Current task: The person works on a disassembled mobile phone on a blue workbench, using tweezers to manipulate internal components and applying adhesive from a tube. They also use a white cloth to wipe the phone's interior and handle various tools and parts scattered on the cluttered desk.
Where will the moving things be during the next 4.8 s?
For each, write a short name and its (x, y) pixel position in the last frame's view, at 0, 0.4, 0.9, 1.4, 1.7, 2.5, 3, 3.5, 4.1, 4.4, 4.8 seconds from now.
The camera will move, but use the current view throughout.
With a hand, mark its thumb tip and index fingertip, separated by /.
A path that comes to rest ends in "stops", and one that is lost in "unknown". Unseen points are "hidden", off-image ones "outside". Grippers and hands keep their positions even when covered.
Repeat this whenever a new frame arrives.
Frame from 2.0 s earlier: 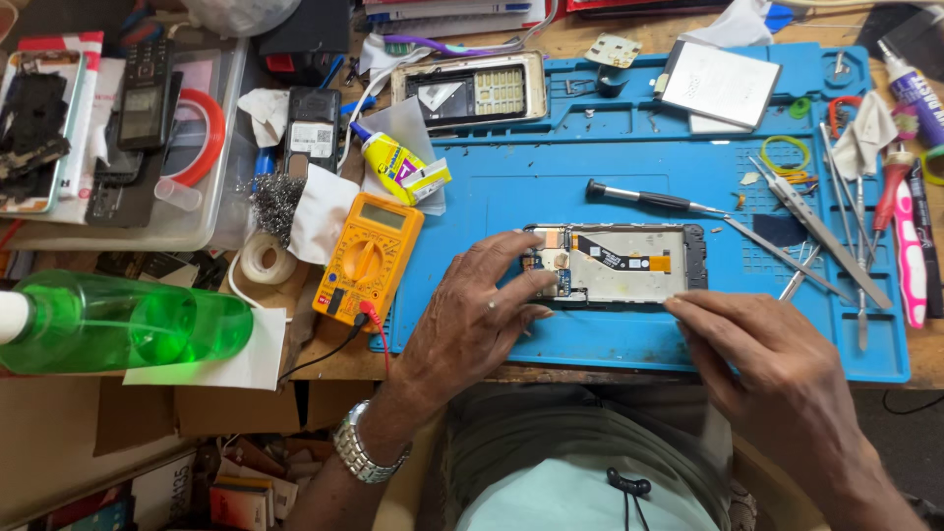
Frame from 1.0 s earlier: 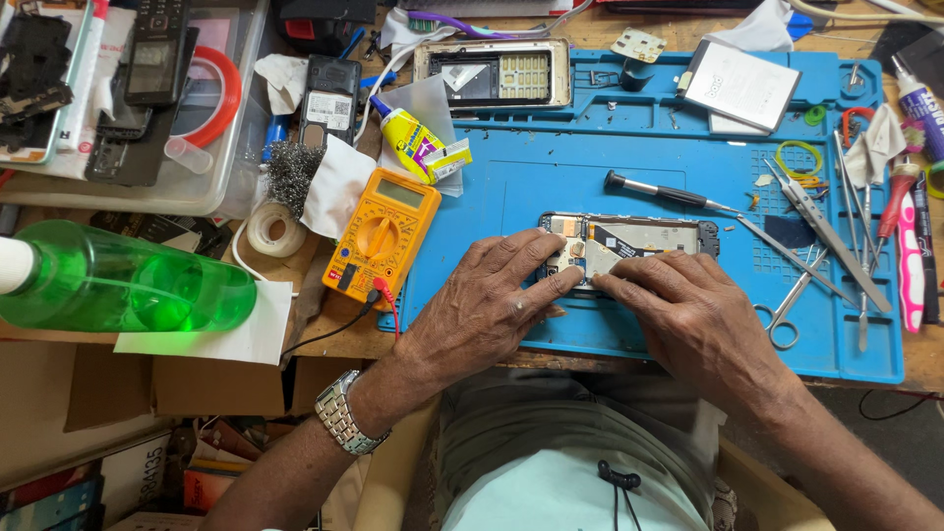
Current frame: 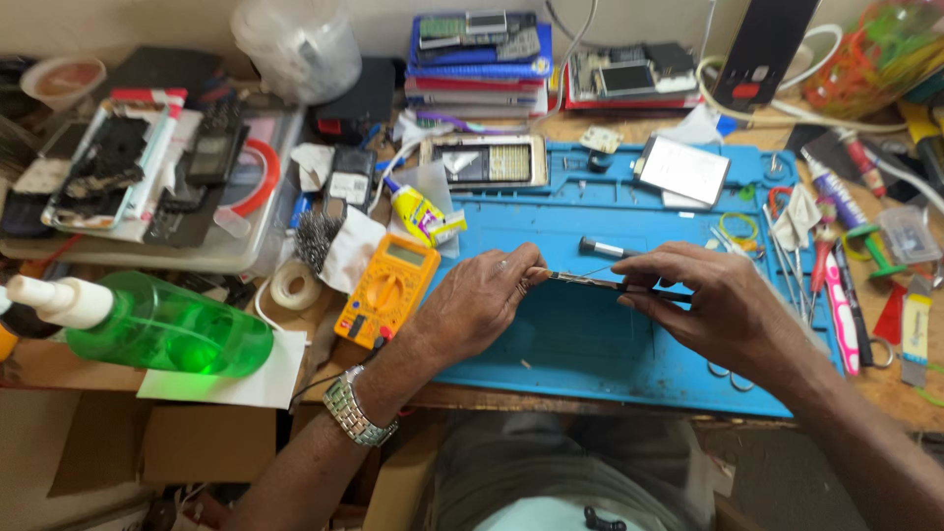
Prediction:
disassembled black smartphone: (608, 286) (613, 271) (611, 274) (604, 272) (607, 271) (637, 264) (622, 261) stops
left hand: (546, 279)/(537, 269) (580, 261)/(579, 247) (592, 252)/(590, 244) (579, 239)/(575, 239) (590, 243)/(588, 239) (604, 230)/(596, 238) (604, 232)/(601, 236) stops
right hand: (629, 299)/(613, 270) (638, 271)/(633, 234) (624, 248)/(618, 234) (618, 244)/(619, 233) (609, 239)/(613, 234) (762, 306)/(751, 272) (640, 234)/(632, 209) (627, 237)/(616, 209) stops

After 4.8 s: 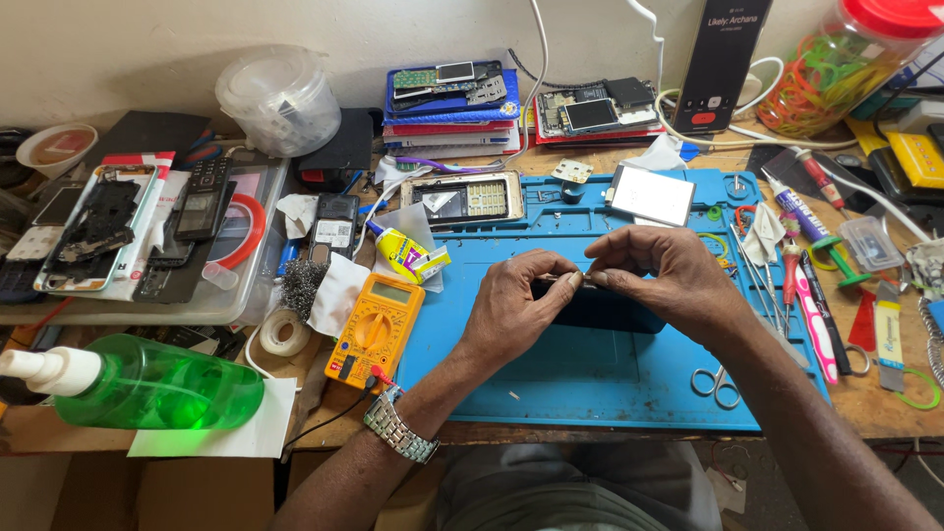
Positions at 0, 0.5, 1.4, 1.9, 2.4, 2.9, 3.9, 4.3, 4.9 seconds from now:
long metal tweezers: (761, 320) (761, 320) (761, 320) (761, 320) (761, 320) (761, 320) (761, 320) (829, 308) (836, 314)
right hand: (598, 281)/(590, 257) (601, 279)/(589, 252) (601, 280)/(593, 257) (601, 279)/(594, 257) (602, 279)/(595, 257) (734, 235)/(735, 211) (819, 340)/(813, 317) (824, 352)/(818, 316) (805, 336)/(827, 292)

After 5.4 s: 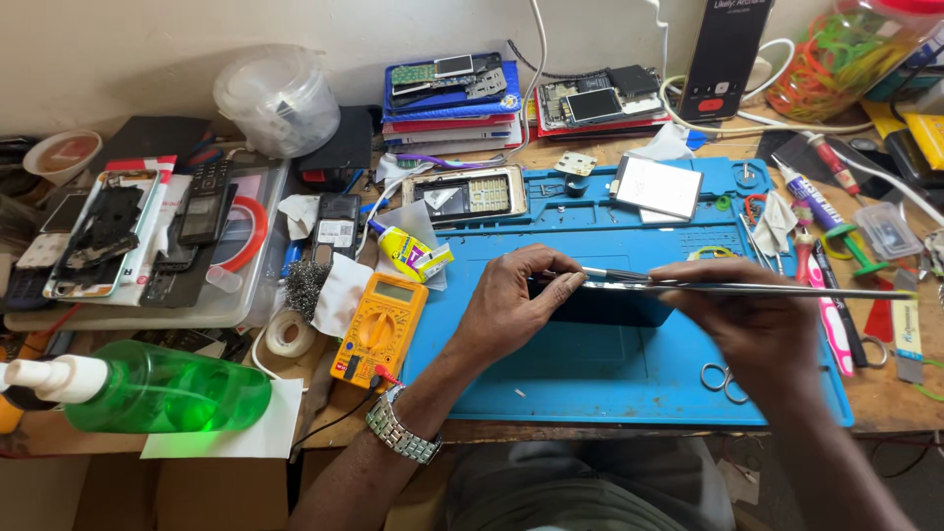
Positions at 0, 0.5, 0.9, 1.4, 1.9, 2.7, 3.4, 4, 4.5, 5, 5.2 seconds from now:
long metal tweezers: (767, 289) (713, 298) stops
right hand: (675, 300)/(682, 275) (629, 298)/(631, 278) stops

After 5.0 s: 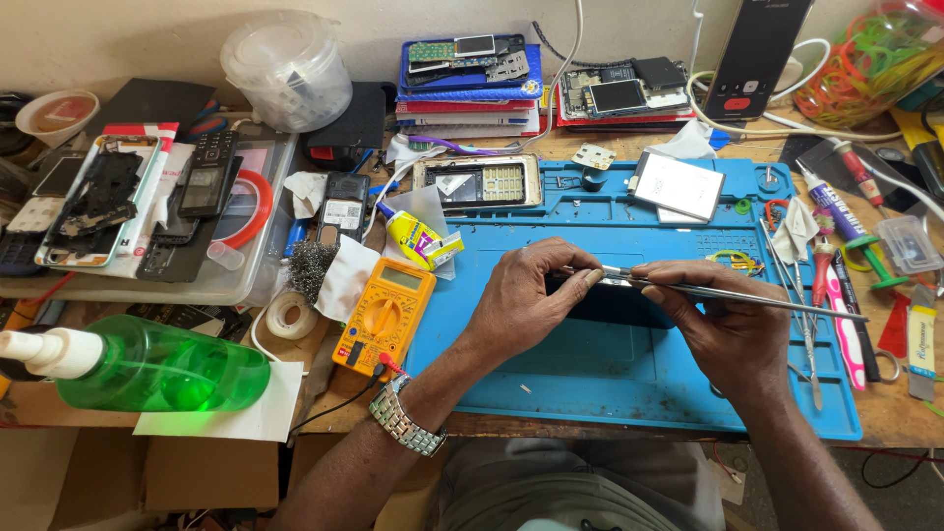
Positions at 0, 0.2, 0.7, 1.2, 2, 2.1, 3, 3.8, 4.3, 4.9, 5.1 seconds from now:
long metal tweezers: (740, 296) (740, 296) (740, 297) (740, 296) (720, 341) (720, 340) (720, 336) stops
right hand: (653, 291)/(652, 274) (653, 291)/(652, 274) (652, 290)/(652, 273) (652, 291)/(650, 277) (639, 312)/(644, 294) stops

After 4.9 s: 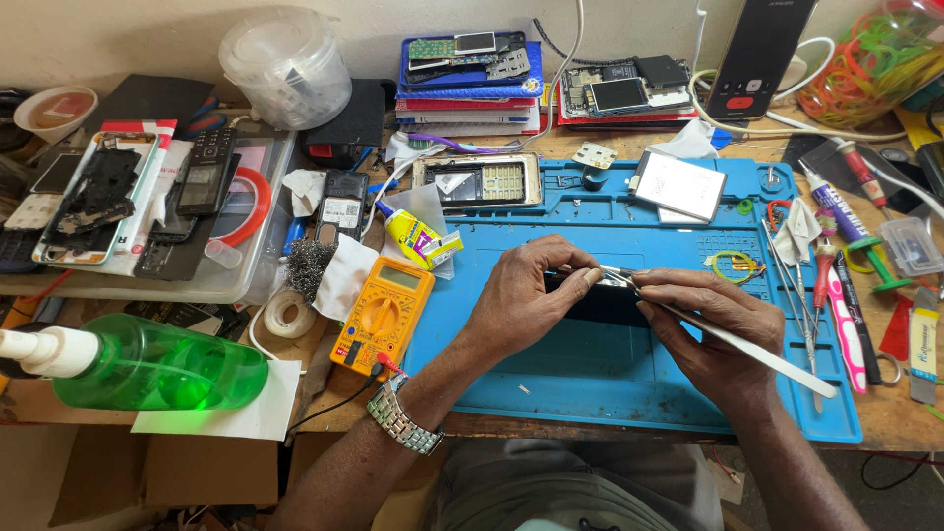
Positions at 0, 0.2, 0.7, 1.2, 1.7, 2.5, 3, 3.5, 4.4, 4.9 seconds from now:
long metal tweezers: (724, 335) (725, 335) (725, 334) (731, 327) (738, 320) (738, 308) stops

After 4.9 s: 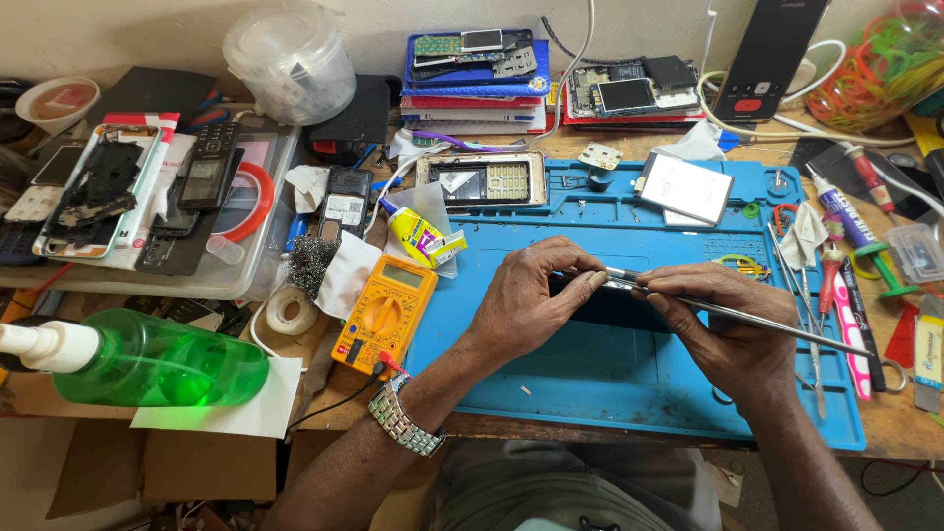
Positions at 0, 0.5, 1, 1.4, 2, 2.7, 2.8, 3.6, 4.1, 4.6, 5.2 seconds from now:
disassembled black smartphone: (615, 304) (616, 303) (615, 303) (617, 307) (621, 305) (596, 341) (601, 335) (604, 346) stops
long metal tweezers: (742, 316) (740, 316) (733, 317) (734, 298) (800, 302) (776, 315) stops
yellow adhesive tube: (425, 237) (425, 237) (425, 237) (425, 237) (425, 237) (425, 237) (425, 237) (434, 210) (685, 432) (635, 471) (697, 444)
small blue tube cap: (389, 207) (389, 207) (389, 207) (389, 207) (389, 207) (389, 207) (389, 207) (525, 373) (612, 479) (581, 489) (526, 399)
left hand: (601, 275)/(603, 273) (593, 279)/(602, 276) (592, 290)/(601, 280) (601, 296)/(602, 279) (574, 304)/(573, 269) (518, 369)/(533, 358) (522, 369)/(538, 357) (437, 222)/(424, 225) (620, 486)/(601, 415) (628, 512)/(632, 441) (532, 407)/(530, 415)
right hand: (655, 297)/(655, 286) (651, 296)/(649, 276) (642, 300)/(642, 281) (642, 286)/(649, 268) (801, 332)/(829, 297) (676, 367)/(676, 351) (672, 360)/(669, 345) (705, 376)/(717, 355) (719, 409)/(702, 367) (656, 468)/(655, 415) (704, 459)/(715, 435)

